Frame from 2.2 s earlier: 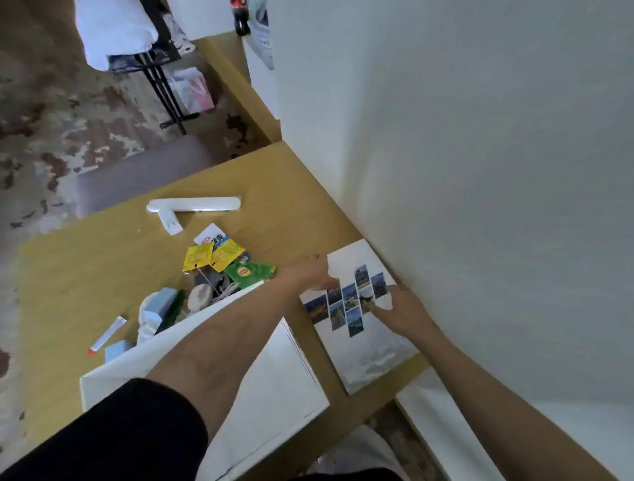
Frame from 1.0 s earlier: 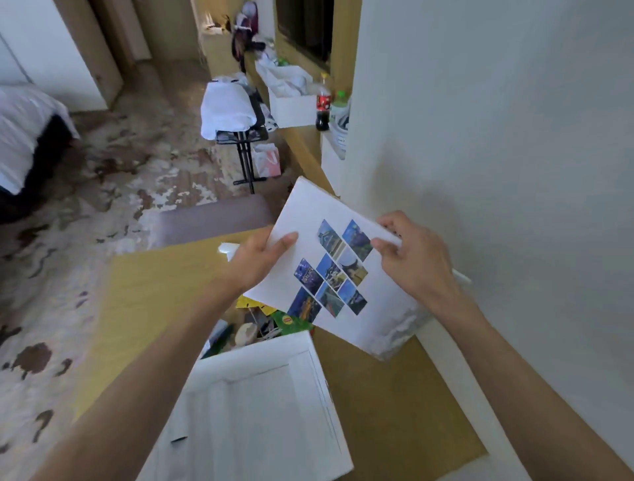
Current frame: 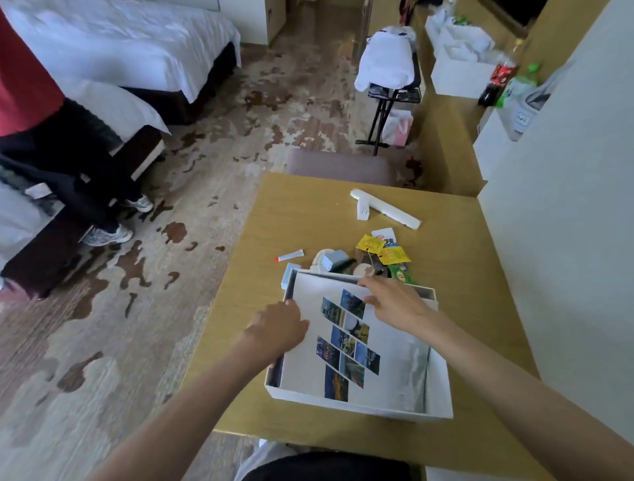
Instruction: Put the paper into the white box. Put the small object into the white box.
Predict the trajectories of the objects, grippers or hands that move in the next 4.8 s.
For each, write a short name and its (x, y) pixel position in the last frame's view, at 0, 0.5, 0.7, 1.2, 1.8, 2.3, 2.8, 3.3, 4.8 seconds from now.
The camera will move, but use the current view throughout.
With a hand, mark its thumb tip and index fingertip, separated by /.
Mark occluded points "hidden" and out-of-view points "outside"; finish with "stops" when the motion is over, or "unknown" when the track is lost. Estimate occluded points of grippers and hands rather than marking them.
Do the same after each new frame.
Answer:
small light blue box: (289, 275) (289, 275) (289, 275) (289, 275) (295, 279) (279, 242) (313, 351) (309, 363) (296, 387)
small light blue box: (335, 260) (335, 260) (335, 260) (334, 259) (337, 257) (352, 263) (365, 345) (346, 377) (331, 392)
left hand: (305, 316)/(288, 311) (310, 378)/(337, 319) (300, 373)/(337, 322) (283, 254)/(290, 252) (290, 290)/(298, 266) (290, 254)/(278, 229) (310, 357)/(333, 332) (304, 365)/(314, 345) (286, 258)/(288, 259)
right hand: (371, 299)/(360, 283) (383, 378)/(370, 314) (382, 371)/(368, 319) (350, 257)/(346, 251) (322, 253)/(331, 242) (338, 253)/(344, 246) (354, 343)/(367, 346) (339, 372)/(351, 363) (362, 259)/(360, 253)

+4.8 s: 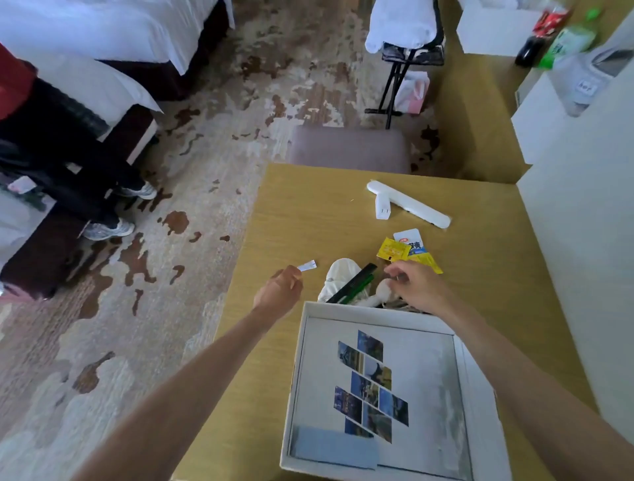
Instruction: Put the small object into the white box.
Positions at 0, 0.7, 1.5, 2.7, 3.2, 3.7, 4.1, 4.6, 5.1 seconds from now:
mini toothpaste tube with red cap: (304, 267) (312, 251) hidden (377, 381) stops
round white soap: (385, 291) (389, 271) (421, 394) (401, 403) stops
black comb: (352, 284) (352, 284) (352, 284) (339, 296) (389, 277) (425, 277) (427, 289) (385, 347) (354, 377)
green toothbrush: (357, 289) (357, 289) (357, 289) (357, 289) (357, 289) (364, 296) (362, 272) (350, 332) (336, 364)
left hand: (296, 279)/(299, 279) (311, 253)/(306, 253) (381, 369)/(383, 362) (318, 273)/(335, 275) (350, 282)/(349, 277) (350, 295)/(344, 292) (359, 275)/(353, 274) (339, 340)/(340, 336) (323, 371)/(325, 361)
right hand: (387, 280)/(385, 271) (374, 282)/(386, 262) (421, 425)/(412, 371) (369, 283)/(348, 281) (421, 274)/(408, 267) (454, 294)/(447, 285) (460, 306)/(451, 294) (419, 356)/(410, 354) (383, 366)/(373, 360)

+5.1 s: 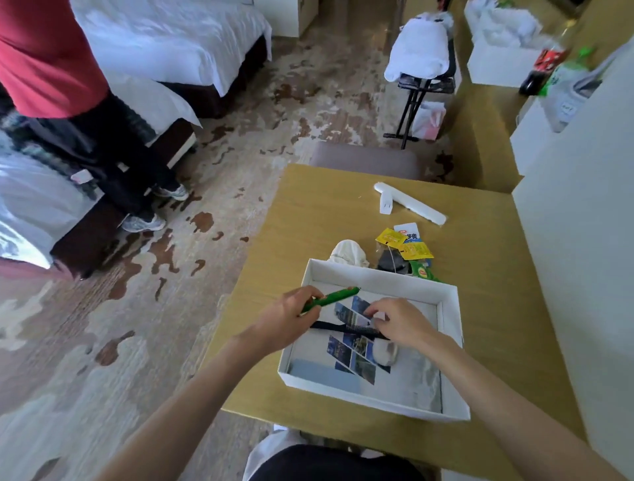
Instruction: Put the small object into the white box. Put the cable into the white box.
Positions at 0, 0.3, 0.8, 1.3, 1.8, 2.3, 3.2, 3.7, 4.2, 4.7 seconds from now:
black comb: (347, 329) (352, 327) (360, 324) (367, 321) stops
green toothbrush: (330, 299) (365, 329) (364, 317) (370, 332) stops
coiled white cable: (395, 275) (395, 275) (395, 275) (395, 275) (395, 275) (392, 274) (463, 257) (462, 250) (447, 223) (374, 300)
coiled white cable: hidden hidden hidden hidden hidden hidden (393, 284) (388, 273) (356, 229) (313, 282)
left hand: (319, 304)/(322, 299) (352, 328)/(360, 317) (346, 326)/(348, 306) (355, 333)/(362, 312) (354, 236)/(360, 232) (371, 253)/(371, 256) (391, 280)/(390, 273) (381, 260)/(386, 258) (361, 225)/(379, 226) (326, 277)/(328, 278)
right hand: (372, 318)/(364, 315) (380, 308)/(372, 308) (384, 318)/(378, 311) (390, 318)/(385, 312) (401, 268)/(398, 261) (399, 281)/(396, 269) (456, 270)/(462, 263) (451, 262)/(459, 255) (440, 235)/(447, 225) (377, 313)/(381, 296)

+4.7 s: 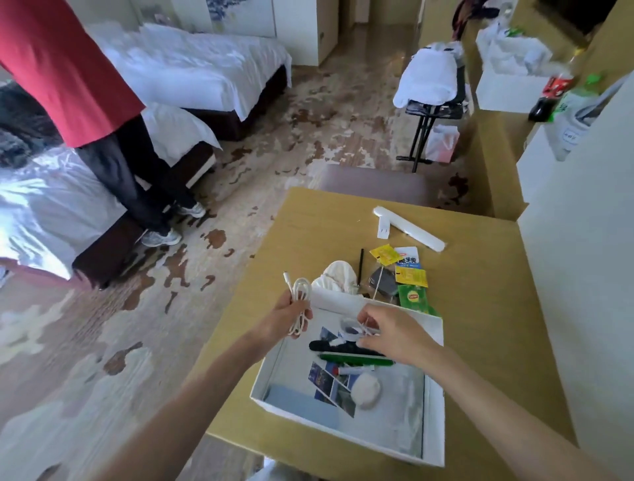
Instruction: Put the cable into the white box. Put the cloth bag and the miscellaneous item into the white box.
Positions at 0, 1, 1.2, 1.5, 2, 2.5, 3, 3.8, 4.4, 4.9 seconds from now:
coiled white cable: (355, 328) (359, 336) (359, 337) (360, 339) (358, 343) stops
coiled white cable: (298, 305) (361, 324) (366, 326) (392, 318) (364, 305) (356, 325) stops
cream cloth bag: (337, 279) (337, 279) (337, 279) (337, 279) (337, 279) (337, 279) (337, 279) (337, 288) (310, 280) (294, 266)
left hand: (306, 302)/(308, 304) (358, 316)/(366, 322) (360, 328)/(364, 323) (347, 337)/(359, 319) (333, 335)/(350, 324) (333, 332)/(340, 318) (330, 271)/(331, 264) (329, 288)/(339, 277) (290, 270)/(310, 260) (268, 258)/(282, 237)
right hand: (356, 342)/(361, 324) (350, 334)/(357, 338) (358, 338)/(366, 340) (392, 336)/(401, 337) (373, 321)/(379, 313) (374, 321)/(378, 318) (388, 281)/(387, 274) (366, 293)/(382, 271) (371, 278)/(385, 255) (357, 286)/(380, 254)

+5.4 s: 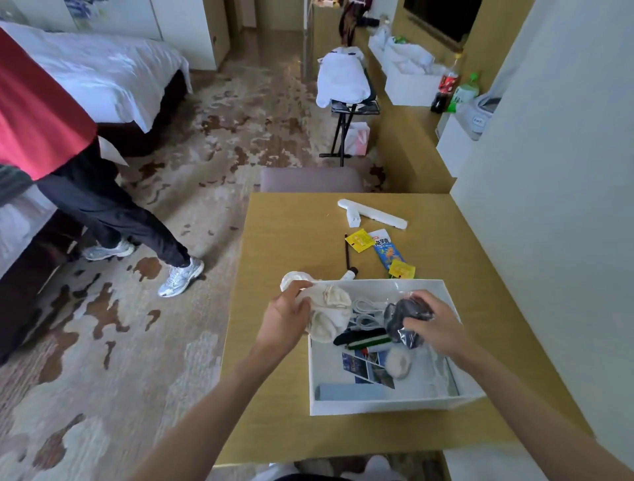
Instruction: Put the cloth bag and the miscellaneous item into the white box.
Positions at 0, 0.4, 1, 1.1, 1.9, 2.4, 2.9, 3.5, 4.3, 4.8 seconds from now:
dark charger in plastic bag: (406, 319) (436, 301) (414, 308) (407, 315) (412, 322) stops
cream cloth bag: (328, 311) (357, 308) (370, 307) (372, 307) (376, 310) (328, 314) stops
cream cloth bag: (295, 282) (295, 282) (295, 282) (295, 282) (295, 282) (295, 282) (304, 283) (319, 245) (324, 320) (328, 316)
left hand: (302, 299)/(311, 288) (334, 291)/(343, 280) (348, 293)/(353, 282) (348, 293)/(354, 283) (355, 293)/(360, 287) (295, 303)/(300, 292) (290, 284)/(289, 270) (301, 236)/(301, 242) (311, 334)/(309, 323) (311, 314)/(311, 296)
right hand: (404, 324)/(402, 302) (429, 305)/(432, 282) (423, 302)/(435, 301) (424, 314)/(441, 307) (394, 297)/(388, 278) (334, 306)/(334, 304) (344, 271)/(348, 275) (339, 233)/(337, 235) (335, 311)/(328, 302) (350, 329)/(335, 312)

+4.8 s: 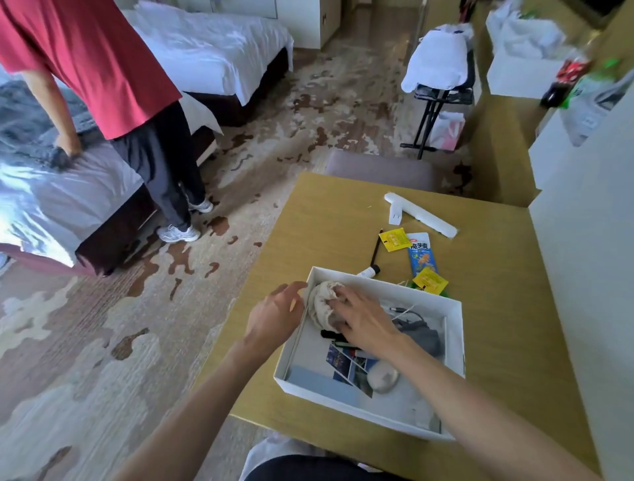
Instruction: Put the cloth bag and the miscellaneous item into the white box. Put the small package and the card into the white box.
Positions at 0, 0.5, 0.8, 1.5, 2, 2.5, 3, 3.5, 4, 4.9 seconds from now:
white tube with black cap: (369, 273) (369, 273) (365, 273) (358, 268) (371, 254) (369, 317) (353, 366) (349, 365) (339, 356) (339, 356)
yellow sachet: (430, 281) (430, 281) (429, 279) (438, 269) (441, 259) (432, 287) (419, 384) (405, 419) (416, 412) (416, 412)
left hand: (299, 297)/(306, 281) (342, 249)/(348, 247) (365, 278)/(360, 270) (356, 275)/(351, 268) (374, 259)/(373, 254) (370, 322)/(371, 314) (340, 358)/(351, 353) (350, 343)/(354, 343) (365, 320)/(372, 320) (386, 296)/(390, 287)
right hand: (341, 323)/(333, 302) (400, 256)/(397, 251) (424, 277)/(428, 272) (422, 275)/(435, 276) (447, 255)/(446, 252) (445, 282)/(439, 283) (419, 372)/(409, 366) (401, 399)/(385, 391) (414, 374)/(409, 367) (423, 305)/(425, 284)

